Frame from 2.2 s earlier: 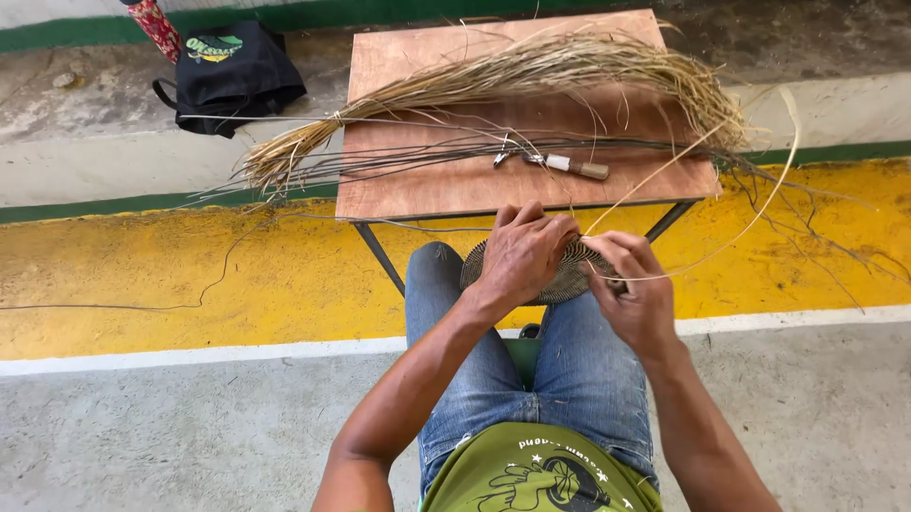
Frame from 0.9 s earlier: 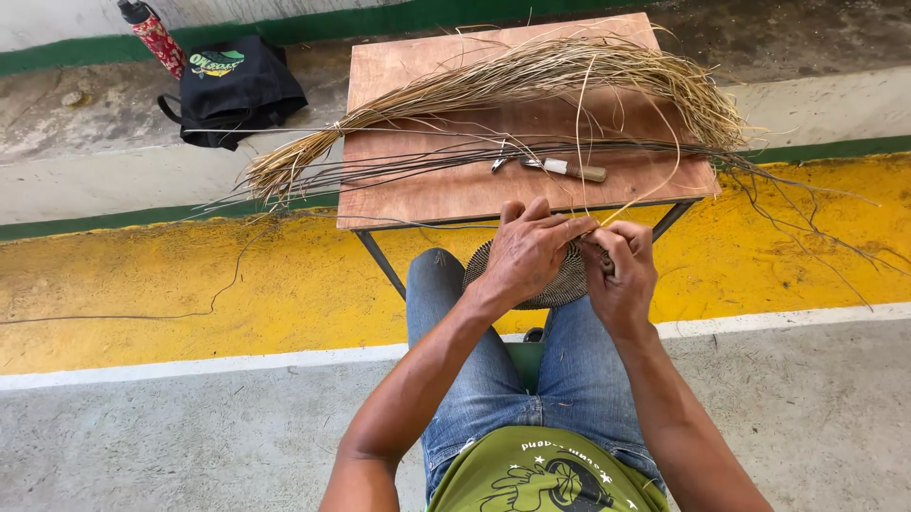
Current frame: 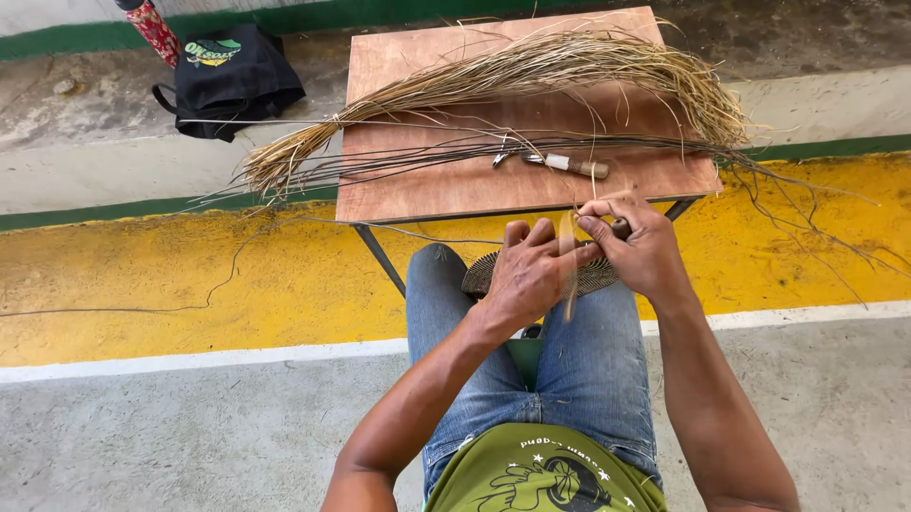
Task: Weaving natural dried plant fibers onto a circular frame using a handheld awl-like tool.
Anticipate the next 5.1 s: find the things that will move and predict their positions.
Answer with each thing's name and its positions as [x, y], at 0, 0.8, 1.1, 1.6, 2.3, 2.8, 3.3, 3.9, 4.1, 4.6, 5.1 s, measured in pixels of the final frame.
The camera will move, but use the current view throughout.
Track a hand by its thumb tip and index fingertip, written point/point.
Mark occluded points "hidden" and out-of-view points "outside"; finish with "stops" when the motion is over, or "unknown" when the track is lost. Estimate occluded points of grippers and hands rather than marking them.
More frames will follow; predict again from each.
wooden-handled awl with blue collar: [621, 229] [637, 249] [642, 249] [643, 247] [630, 274] [636, 268] [644, 227] [601, 277] [641, 291] [616, 295] [670, 301]
long pale fiber strand: [569, 277] [608, 321] [613, 317] [602, 289] [613, 203] [644, 175] [654, 151] [650, 149] [633, 178] [663, 252] [654, 157]
left hand: [568, 268]/[604, 247] [578, 263]/[580, 242] [579, 264]/[579, 245] [578, 261]/[579, 246] [577, 257]/[562, 250] [571, 256]/[571, 245] [570, 255]/[598, 232] stops
right hand: [588, 217]/[591, 208] [601, 237]/[605, 230] [602, 239]/[604, 234] [597, 243]/[593, 240] [592, 257]/[602, 251] [601, 253]/[606, 247] [608, 224]/[610, 224] [578, 257]/[590, 244] [605, 268]/[614, 261] [583, 270]/[587, 254] [633, 282]/[640, 249]

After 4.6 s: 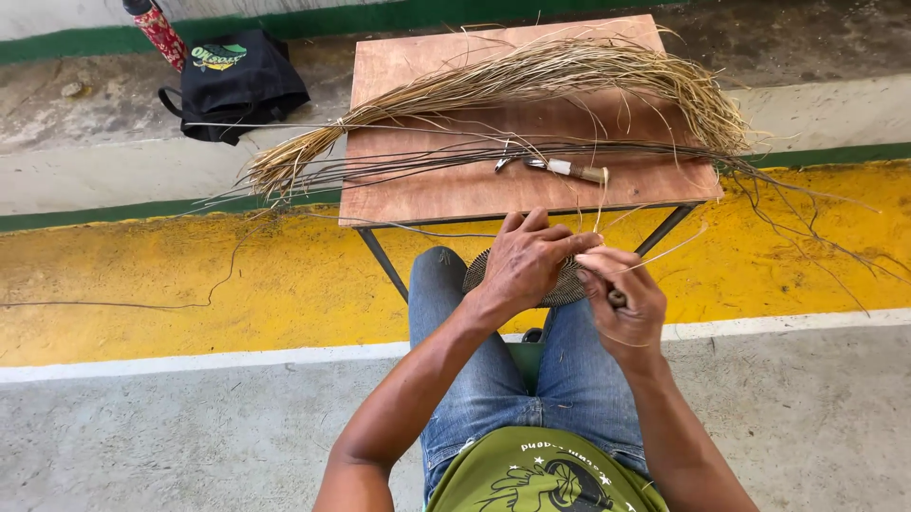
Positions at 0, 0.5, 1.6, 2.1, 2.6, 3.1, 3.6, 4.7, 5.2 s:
wooden-handled awl with blue collar: [615, 296] [668, 301] [672, 259] [678, 187] [641, 286] [702, 250] [647, 226] [657, 246] [679, 272]
long pale fiber strand: [662, 253] [653, 158] [686, 110] [657, 99] [663, 108] [586, 274] [614, 302] [684, 287] [653, 222]
left hand: [567, 256]/[598, 235] [561, 251]/[597, 231] [571, 264]/[595, 243] [569, 258]/[604, 240] [583, 248]/[612, 223] [587, 258]/[609, 242] [584, 262]/[616, 248] [583, 259]/[593, 234] [585, 253]/[587, 239]
right hand: [582, 271]/[586, 254] [632, 282]/[639, 249] [634, 222]/[639, 225] [641, 169]/[637, 158] [617, 257]/[621, 248] [671, 218]/[665, 199] [608, 211]/[598, 202] [621, 223]/[625, 214] [650, 244]/[674, 224]

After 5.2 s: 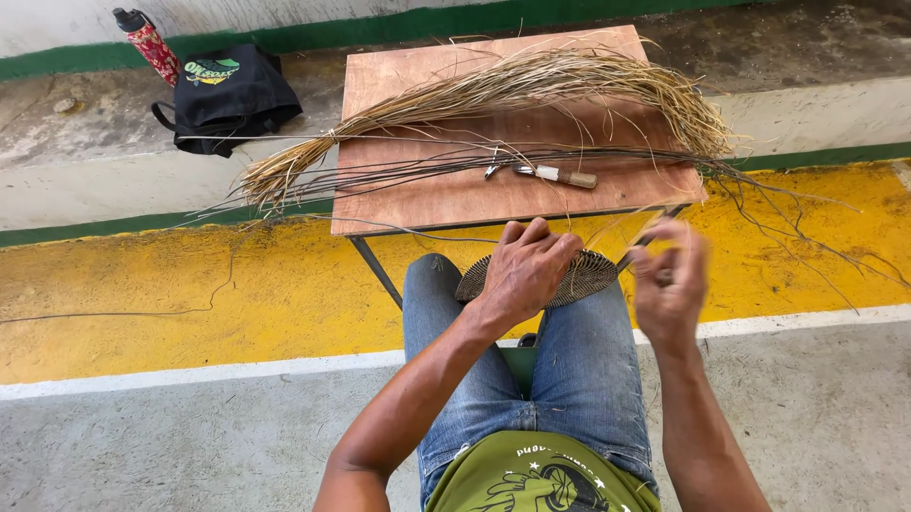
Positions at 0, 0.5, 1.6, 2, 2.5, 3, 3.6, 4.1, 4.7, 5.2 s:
wooden-handled awl with blue collar: [665, 276] [641, 241] [610, 300] [692, 302] [667, 282] [629, 251] [605, 270] [824, 387] [618, 243] [660, 303]
long pale fiber strand: [638, 228] [678, 256] [594, 214] [766, 256] [659, 99] [691, 32] [633, 89] [726, 329] [561, 297] [588, 391]
left hand: [574, 260]/[575, 246] [575, 268]/[592, 251] [562, 262]/[586, 240] [565, 262]/[589, 241] [559, 258]/[577, 240] [575, 254]/[581, 236] [561, 250]/[587, 230] [562, 250]/[587, 232] [564, 281]/[596, 254] [570, 269]/[570, 249]
right hand: [636, 249]/[658, 229] [604, 231]/[608, 231] [576, 280]/[584, 254] [683, 264]/[679, 270] [642, 255]/[636, 242] [597, 229]/[601, 226] [586, 249]/[594, 241] [694, 311]/[702, 321] [584, 228]/[585, 225] [616, 279]/[620, 269]

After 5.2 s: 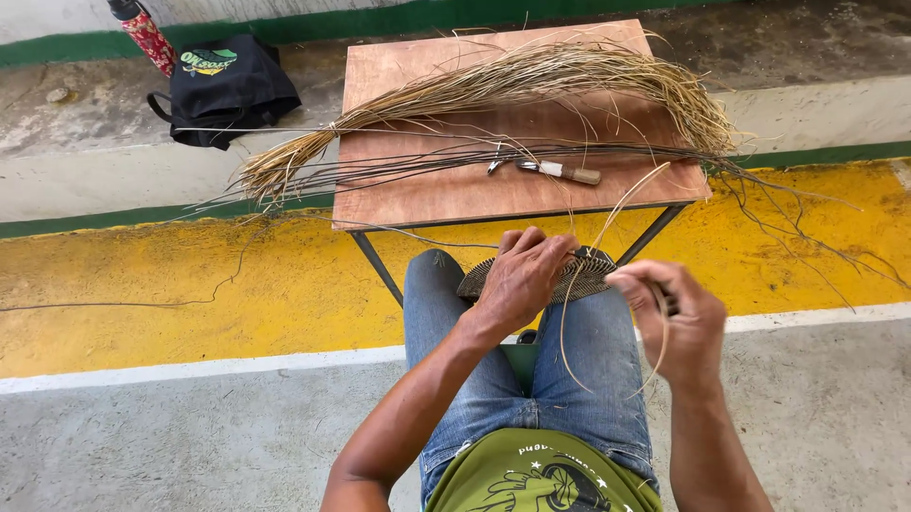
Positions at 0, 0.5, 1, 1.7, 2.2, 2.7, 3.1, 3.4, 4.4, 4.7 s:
wooden-handled awl with blue collar: [665, 302] [636, 260] [626, 264] [651, 267] [642, 230] [630, 284] [621, 299] [655, 300] [628, 282] [634, 250]
long pale fiber strand: [591, 390] [610, 315] [601, 308] [664, 237] [646, 159] [629, 162] [737, 276] [751, 219] [773, 195] [692, 45]
left hand: [573, 265]/[574, 246] [572, 272]/[578, 247] [574, 268]/[576, 251] [584, 257]/[588, 245] [575, 260]/[607, 243] [576, 257]/[601, 236] [577, 258]/[597, 235] [576, 253]/[599, 234] [575, 259]/[591, 235] [577, 257]/[588, 235]
right hand: [620, 276]/[624, 267] [605, 236]/[605, 231] [593, 251]/[594, 246] [618, 238]/[622, 236] [603, 221]/[604, 215] [610, 264]/[609, 262] [584, 278]/[594, 253] [640, 263]/[631, 257] [601, 253]/[605, 247] [602, 229]/[608, 229]

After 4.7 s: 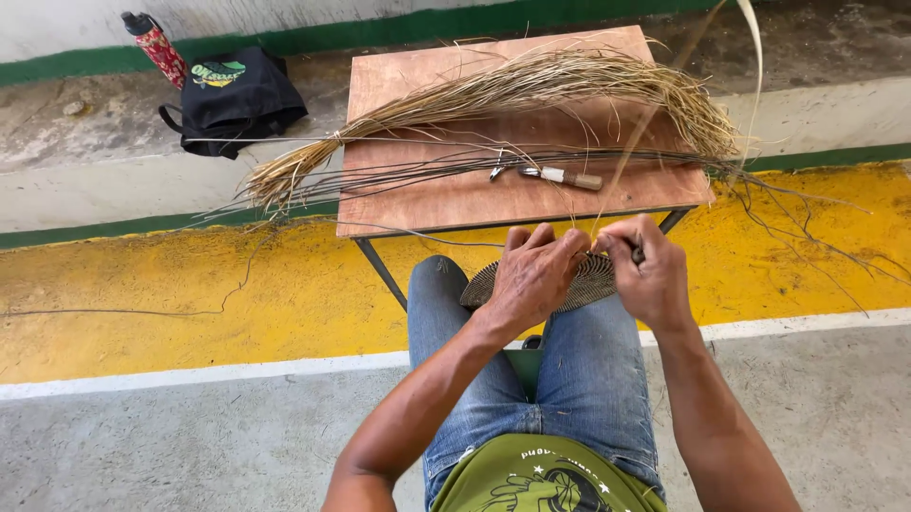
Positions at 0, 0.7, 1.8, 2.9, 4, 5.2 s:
wooden-handled awl with blue collar: [636, 255] [606, 276] [638, 254] [634, 270] [649, 249] [655, 303]
long pale fiber strand: [690, 50] [644, 110] [591, 279] [619, 247] [646, 200] [668, 240]
left hand: [579, 262]/[590, 240] [569, 259]/[595, 233] [572, 267]/[582, 246] [569, 275]/[580, 262] [579, 275]/[590, 257] [580, 259]/[600, 240]
right hand: [604, 234]/[610, 233] [584, 256]/[592, 245] [601, 238]/[598, 230] [603, 257]/[602, 249] [621, 228]/[624, 232] [613, 277]/[633, 243]

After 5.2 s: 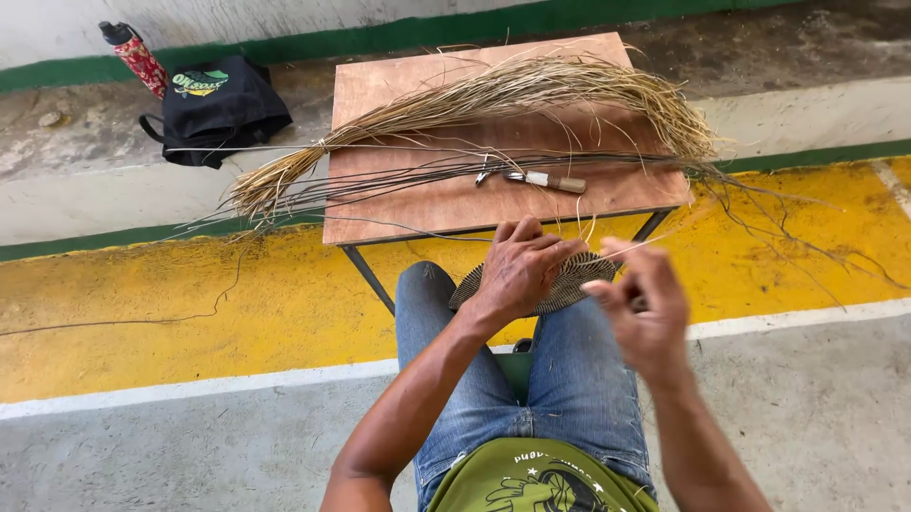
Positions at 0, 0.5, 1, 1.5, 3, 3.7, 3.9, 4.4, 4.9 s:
round woven disc: [532, 284] [530, 283] [532, 284] [534, 308] [529, 311] [532, 293] [534, 289] stops
wooden-handled awl with blue collar: [638, 303] [704, 316] [678, 298] [619, 334] [612, 336] [605, 308] [625, 291] [625, 230] [598, 277]
long pale fiber strand: [648, 242] [676, 283] [646, 249] [620, 429] [653, 419] [751, 279] [624, 129] [642, 117] [623, 122]
left hand: [564, 262]/[583, 243] [564, 260]/[582, 240] [565, 273]/[572, 250] [527, 320]/[520, 308] [554, 328]/[516, 327] [556, 280]/[566, 261] [565, 266]/[567, 256] [557, 261]/[590, 240] [553, 258]/[586, 233]
right hand: [597, 279]/[614, 245] [722, 267]/[712, 275] [651, 278]/[643, 266] [578, 326]/[576, 312] [571, 325]/[571, 313] [568, 294]/[582, 274] [591, 264]/[599, 257] [592, 221]/[600, 221] [580, 257]/[590, 247]

